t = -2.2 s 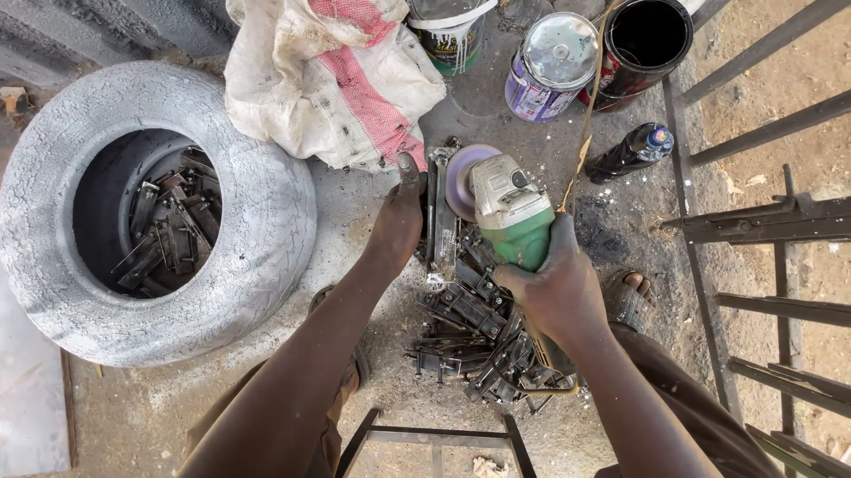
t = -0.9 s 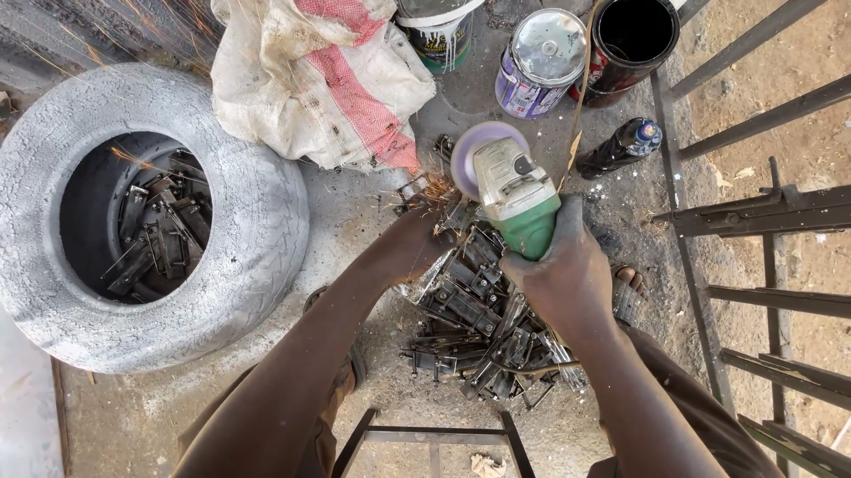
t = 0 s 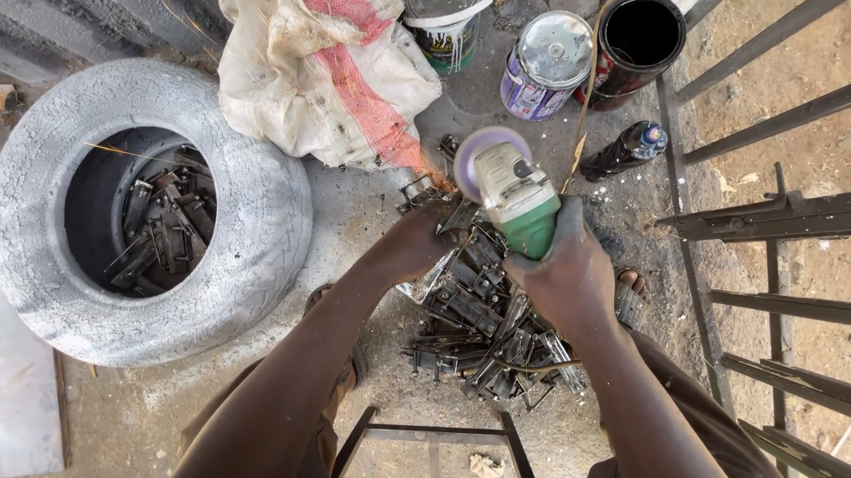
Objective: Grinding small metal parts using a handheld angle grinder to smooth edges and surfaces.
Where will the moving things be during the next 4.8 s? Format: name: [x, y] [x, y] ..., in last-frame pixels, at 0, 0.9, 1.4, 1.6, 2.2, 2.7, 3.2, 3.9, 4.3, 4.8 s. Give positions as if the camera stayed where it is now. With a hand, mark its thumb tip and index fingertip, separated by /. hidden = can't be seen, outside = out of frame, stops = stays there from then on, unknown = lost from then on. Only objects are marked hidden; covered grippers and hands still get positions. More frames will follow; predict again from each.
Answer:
green angle grinder: [527, 228] [544, 221] [506, 241] [495, 246] [495, 250] [504, 242] [499, 241] [497, 245] [506, 241] [513, 241]
metal latch with bolts: [431, 236] [431, 211] [382, 166] [380, 164] [378, 164] [370, 156] [364, 154] [374, 154] [370, 154] [378, 174]
left hand: [458, 238]/[459, 219] [441, 214]/[437, 202] [367, 152]/[372, 164] [370, 152]/[372, 165] [368, 147]/[370, 157] [352, 140]/[353, 151] [345, 137]/[349, 145] [367, 136]/[366, 150] [351, 132]/[354, 142] [336, 130]/[368, 154]
right hand: [521, 259]/[549, 215] [523, 250]/[562, 217] [487, 277]/[523, 239] [481, 283]/[509, 241] [481, 286]/[510, 235] [486, 277]/[519, 231] [483, 273]/[513, 237] [479, 279]/[513, 238] [490, 277]/[519, 235] [479, 269]/[514, 218]

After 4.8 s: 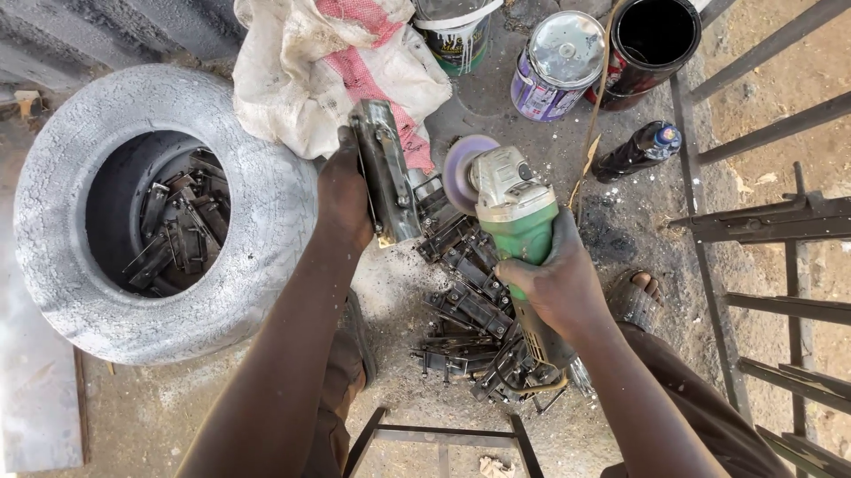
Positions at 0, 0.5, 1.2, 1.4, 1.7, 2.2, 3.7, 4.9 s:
green angle grinder: [521, 239] [507, 240] [502, 242] [492, 251] [498, 247] [500, 243] [516, 248] [510, 252]
metal latch with bolts: [386, 173] [411, 207] [412, 219] [400, 217] [398, 204] [400, 208] [411, 198] [417, 201]
left hand: [344, 129]/[376, 153] [401, 163]/[412, 179] [408, 172]/[411, 184] [404, 172]/[406, 183] [387, 164]/[395, 182] [392, 164]/[405, 171] [407, 134]/[429, 150] [405, 141]/[422, 168]
right hand: [487, 267]/[522, 216] [486, 283]/[505, 217] [486, 278]/[507, 223] [480, 285]/[494, 231] [484, 284]/[502, 228] [487, 281]/[508, 229] [495, 284]/[506, 235] [486, 293]/[503, 240]

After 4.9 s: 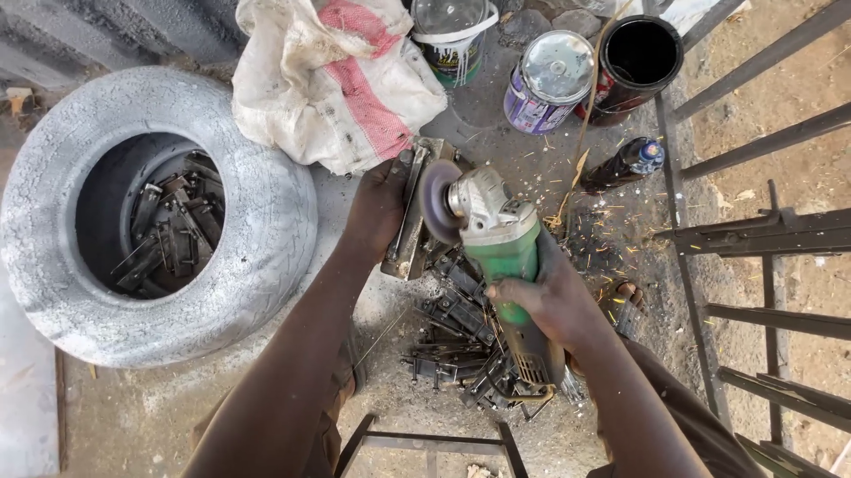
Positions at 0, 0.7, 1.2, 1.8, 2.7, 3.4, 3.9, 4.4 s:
green angle grinder: [505, 260] [504, 263] [513, 246] [508, 267] [502, 272] [512, 238] [494, 252] [505, 246]
metal latch with bolts: [416, 208] [414, 211] [411, 200] [402, 196] [404, 199] [418, 211] [398, 209] [407, 208]
left hand: [407, 151]/[422, 177] [409, 154]/[423, 182] [398, 160]/[410, 191] [379, 147]/[402, 172] [386, 147]/[404, 166] [402, 178]/[426, 179] [383, 172]/[407, 176] [383, 172]/[404, 178]
right hand: [481, 299]/[498, 248] [484, 303]/[495, 251] [491, 275]/[509, 233] [482, 300]/[492, 253] [474, 302]/[486, 261] [483, 270]/[514, 225] [478, 283]/[502, 238] [481, 276]/[509, 231]

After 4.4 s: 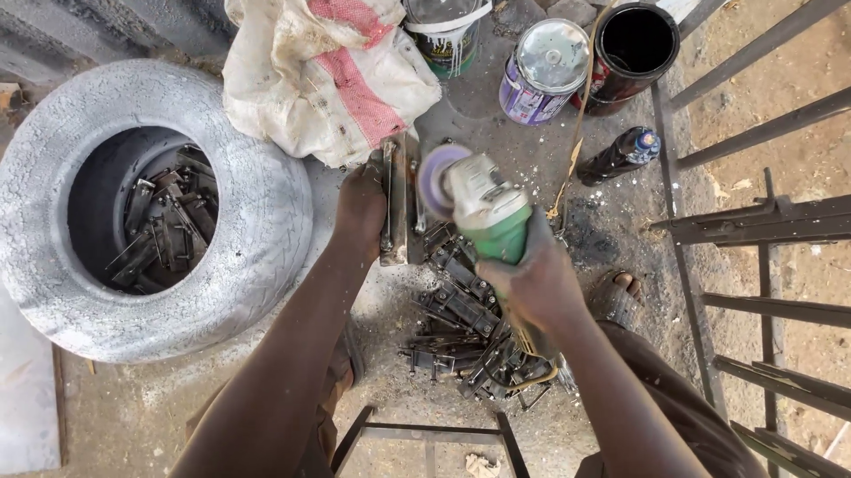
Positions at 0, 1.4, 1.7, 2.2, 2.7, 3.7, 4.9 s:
green angle grinder: [499, 236] [499, 252] [494, 250] [517, 236] [534, 232] [462, 267] [480, 250]
metal latch with bolts: [400, 199] [371, 156] [372, 155] [386, 172] [349, 168] [340, 165] [341, 162]
left hand: [375, 163]/[397, 169] [315, 117]/[350, 109] [311, 121]/[344, 109] [375, 143]/[375, 136] [314, 105]/[356, 131] [294, 144]/[322, 143] [274, 125]/[317, 135]
right hand: [475, 267]/[503, 221] [481, 281]/[494, 251] [469, 282]/[490, 238] [481, 255]/[516, 233] [501, 244]/[532, 230] [445, 301]/[475, 260] [434, 279]/[470, 232]

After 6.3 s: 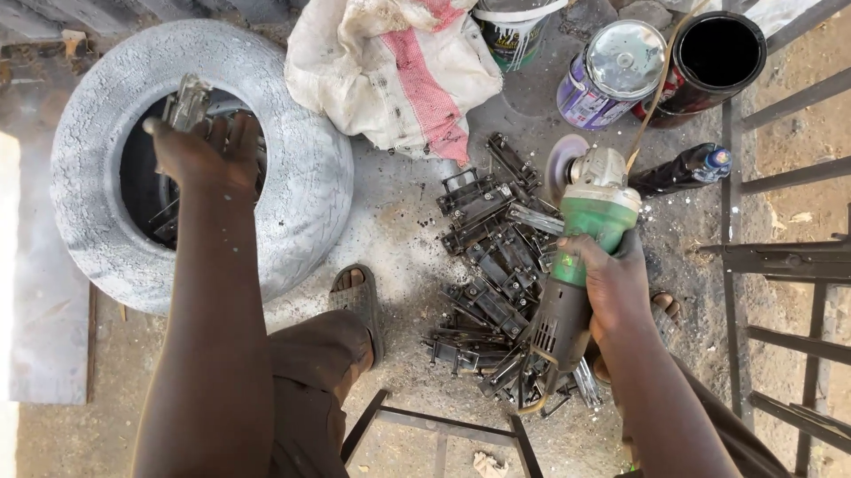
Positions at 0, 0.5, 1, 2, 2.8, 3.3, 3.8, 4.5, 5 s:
green angle grinder: [589, 239] [622, 239] [612, 251] [645, 243] [626, 230] [580, 230] [554, 250] [559, 241] [534, 265]
metal latch with bolts: [187, 106] [235, 164] stops
metal latch with bolts: [464, 353] [464, 353] [473, 349] [440, 271] [454, 182] [481, 211] [461, 220] [468, 223] [452, 238]
left hand: [143, 132]/[204, 129] [461, 226]/[458, 222] [465, 351]/[468, 349] [388, 162]/[440, 201] [441, 148]/[446, 153] [466, 170]/[469, 175] [453, 165]/[459, 170] [456, 162]/[464, 167] [449, 153]/[459, 158]
right hand: [562, 245]/[592, 218] [589, 240]/[624, 226] [586, 254]/[602, 247] [628, 240]/[640, 230] [597, 235]/[615, 227] [536, 259]/[575, 211] [526, 281]/[559, 225] [535, 277]/[561, 223] [518, 302]/[535, 244]

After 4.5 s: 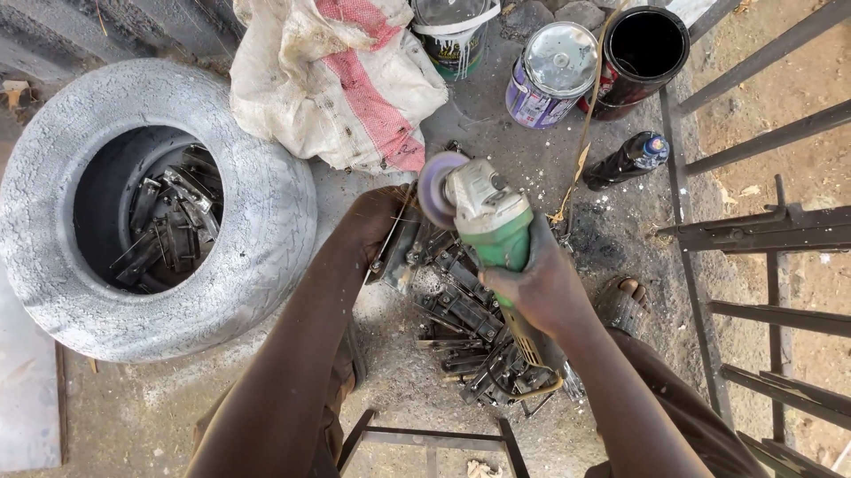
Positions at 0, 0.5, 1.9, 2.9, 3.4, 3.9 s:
green angle grinder: [501, 244] [482, 270] [483, 263] [483, 267] [486, 259] [484, 258]
metal latch with bolts: [403, 239] [388, 255] [385, 230] [380, 227] stops
left hand: [400, 178]/[411, 181] [392, 170]/[405, 174] [377, 172]/[394, 174] [375, 164]/[394, 165] stops
right hand: [482, 282]/[502, 227] [469, 308]/[482, 250] [468, 304]/[485, 252] [464, 307]/[480, 251] [470, 299]/[487, 243] [473, 300]/[487, 244]

